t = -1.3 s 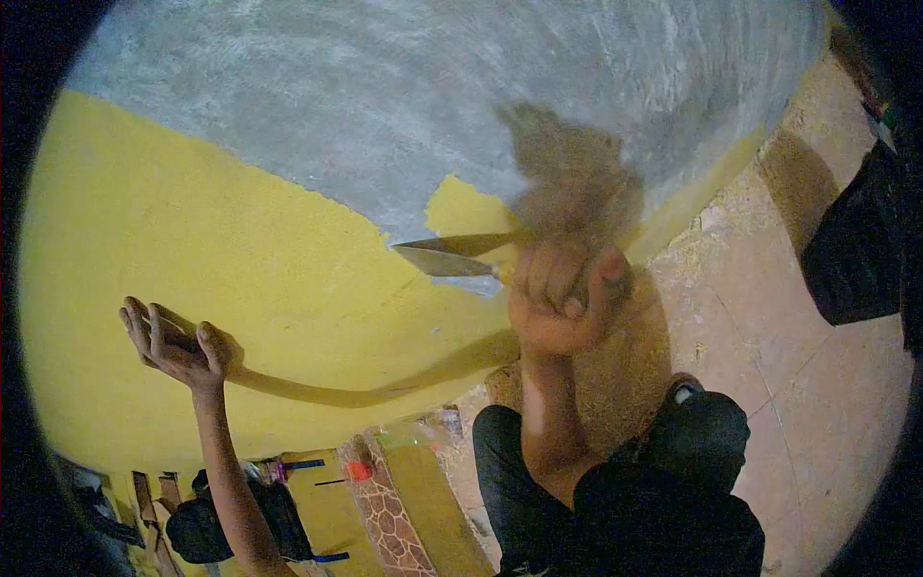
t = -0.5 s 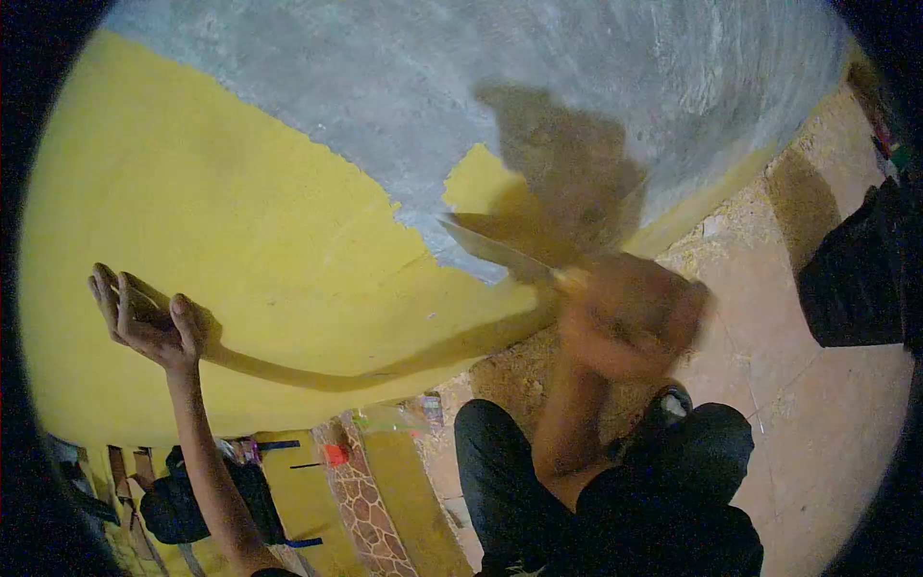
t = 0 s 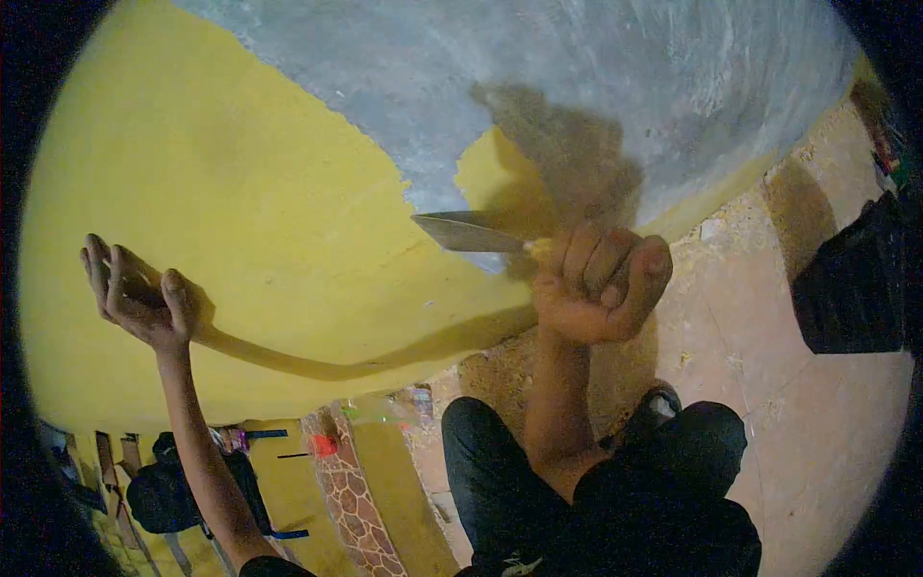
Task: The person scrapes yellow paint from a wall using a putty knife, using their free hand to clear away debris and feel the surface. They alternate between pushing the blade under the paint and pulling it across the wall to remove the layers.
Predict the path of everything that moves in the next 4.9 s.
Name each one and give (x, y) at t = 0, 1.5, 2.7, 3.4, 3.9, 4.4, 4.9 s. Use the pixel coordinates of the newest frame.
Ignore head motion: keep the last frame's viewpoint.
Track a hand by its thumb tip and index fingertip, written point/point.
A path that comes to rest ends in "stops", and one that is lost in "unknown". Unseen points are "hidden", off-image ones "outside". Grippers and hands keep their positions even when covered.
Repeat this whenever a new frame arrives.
putty knife with yellow handle: (512, 244) (616, 216) (537, 238) (518, 246) (506, 253) (524, 276) (541, 256)
left hand: (162, 265)/(112, 240) (171, 277)/(118, 256) (169, 278)/(115, 260) (170, 278)/(118, 261) (170, 279)/(119, 262) (168, 288)/(117, 272) (167, 277)/(116, 261)
right hand: (662, 266)/(622, 292) (731, 216)/(717, 192) (734, 314)/(679, 348) (681, 275)/(608, 312) (716, 329)/(656, 351) (684, 309)/(629, 340) (700, 296)/(651, 327)

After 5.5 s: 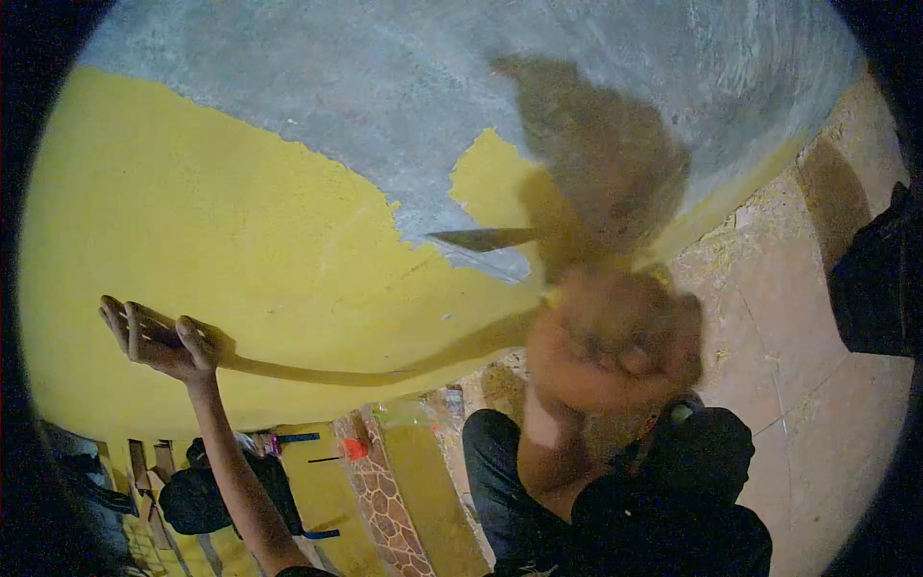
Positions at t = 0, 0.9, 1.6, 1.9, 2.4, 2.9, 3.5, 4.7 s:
putty knife with yellow handle: (528, 287) (514, 282) (537, 288) (557, 296) (539, 286) (536, 287) stops
right hand: (660, 315)/(623, 322) (682, 308)/(642, 324) (676, 327)/(626, 348) (676, 322)/(617, 345) (650, 298)/(628, 319) (695, 334)/(639, 360) (682, 326)/(636, 332) (677, 332)/(621, 352)

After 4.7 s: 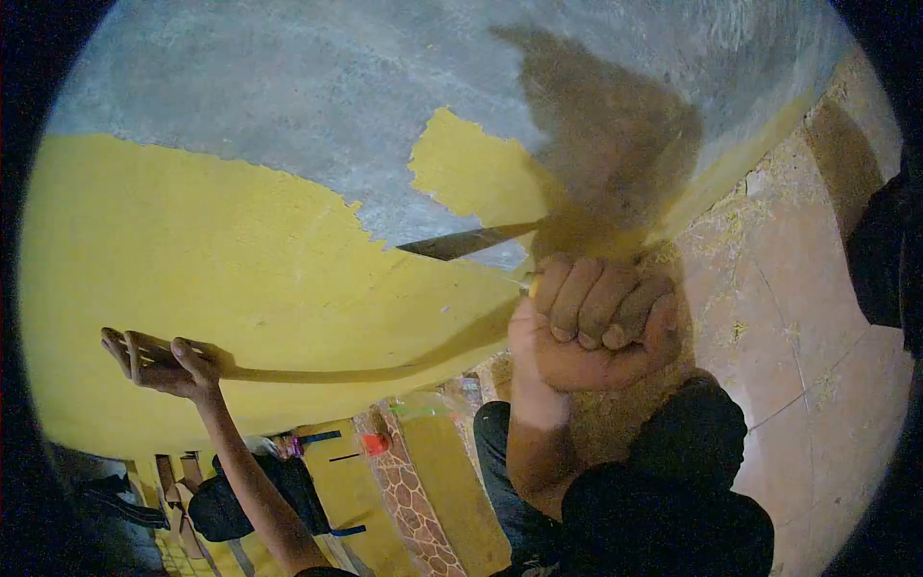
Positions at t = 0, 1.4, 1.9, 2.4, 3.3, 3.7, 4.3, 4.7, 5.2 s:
putty knife with yellow handle: (512, 281) (509, 285) (426, 332) (702, 285) (596, 280) (547, 259) (542, 281) (537, 321) (537, 315)
left hand: (168, 336)/(125, 333) (169, 336)/(125, 334) (171, 340)/(131, 333) (209, 324)/(180, 321) (374, 247)/(325, 248) (438, 276)/(381, 268) (377, 274)/(311, 275) (296, 282)/(256, 289) (310, 281)/(272, 286)
right hand: (682, 322)/(618, 347) (685, 338)/(617, 366) (718, 347)/(672, 361) (840, 355)/(799, 376) (752, 281)/(710, 324) (710, 240)/(664, 288) (695, 294)/(642, 325) (683, 338)/(626, 361) (717, 319)/(647, 351)

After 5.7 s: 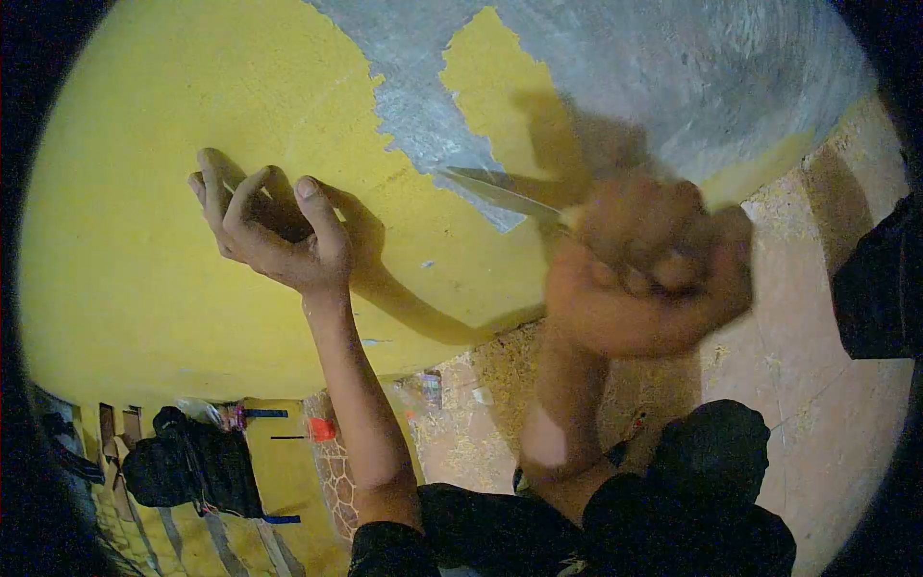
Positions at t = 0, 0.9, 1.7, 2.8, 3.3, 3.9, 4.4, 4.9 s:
putty knife with yellow handle: (548, 213) (539, 204) (529, 206) (649, 252) (620, 74) (539, 73) (463, 114) (509, 107)
left hand: (306, 175)/(259, 166) (312, 172)/(262, 164) (313, 164)/(261, 167) (283, 212)/(220, 223) (286, 210)/(224, 209) (287, 209)/(227, 207) unknown
right hand: (739, 224)/(668, 267) (736, 216)/(664, 261) (724, 190)/(662, 235) (810, 263)/(764, 302) unknown

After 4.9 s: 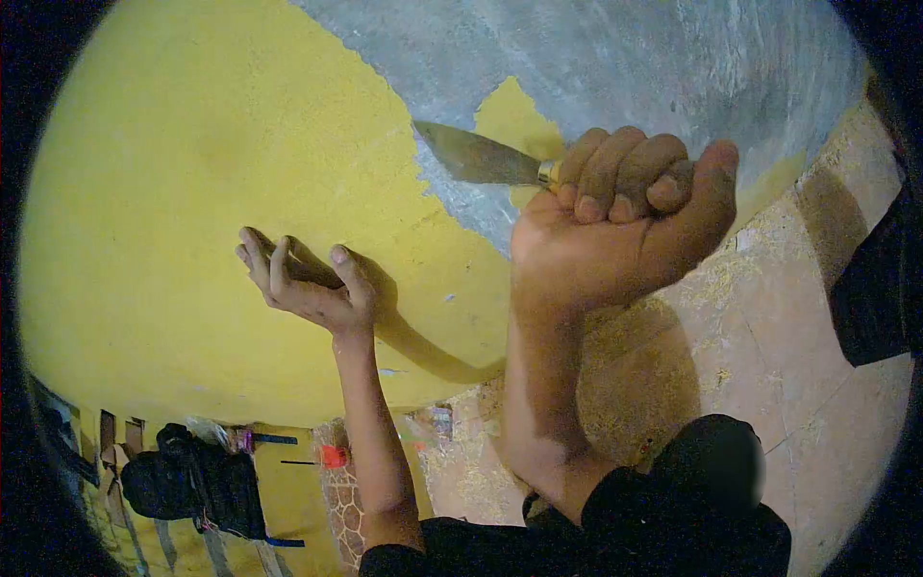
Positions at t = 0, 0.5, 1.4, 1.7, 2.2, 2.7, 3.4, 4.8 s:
putty knife with yellow handle: (528, 170) (532, 150) (562, 139) (528, 152) (522, 159) (521, 163) (516, 169) (509, 182)
right hand: (730, 163)/(666, 199) (666, 148)/(689, 138) (620, 97)/(653, 128) (751, 163)/(716, 204) (721, 114)/(662, 184) (621, 89)/(620, 158) (767, 148)/(708, 211) (782, 190)/(722, 253)

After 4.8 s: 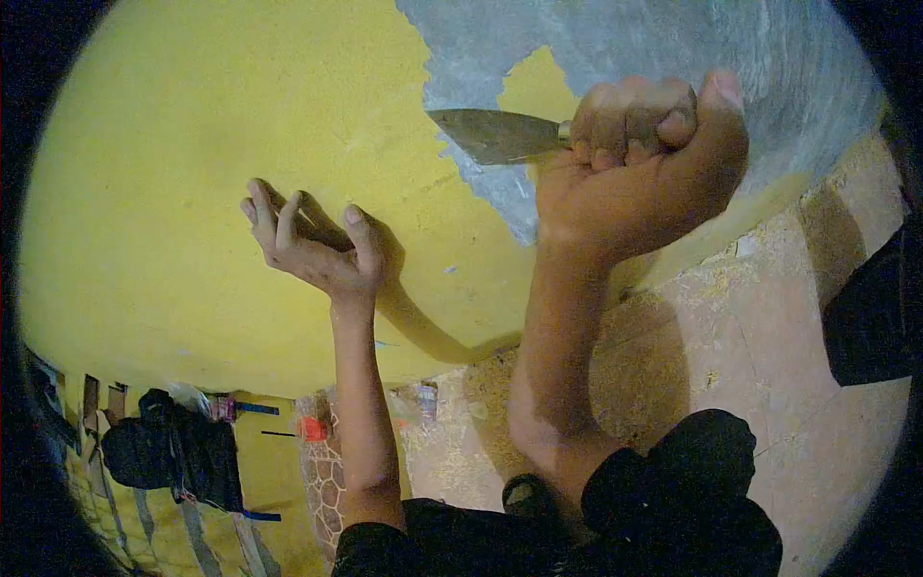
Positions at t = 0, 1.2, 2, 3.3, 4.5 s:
putty knife with yellow handle: (545, 136) (548, 153) (558, 169) (556, 190) (545, 188)
left hand: (349, 205)/(295, 195) (355, 202)/(300, 189) (361, 205)/(306, 192) stops
right hand: (805, 173)/(749, 227) (693, 120)/(650, 159) (729, 176)/(677, 213) (702, 173)/(659, 223) (669, 176)/(641, 204)

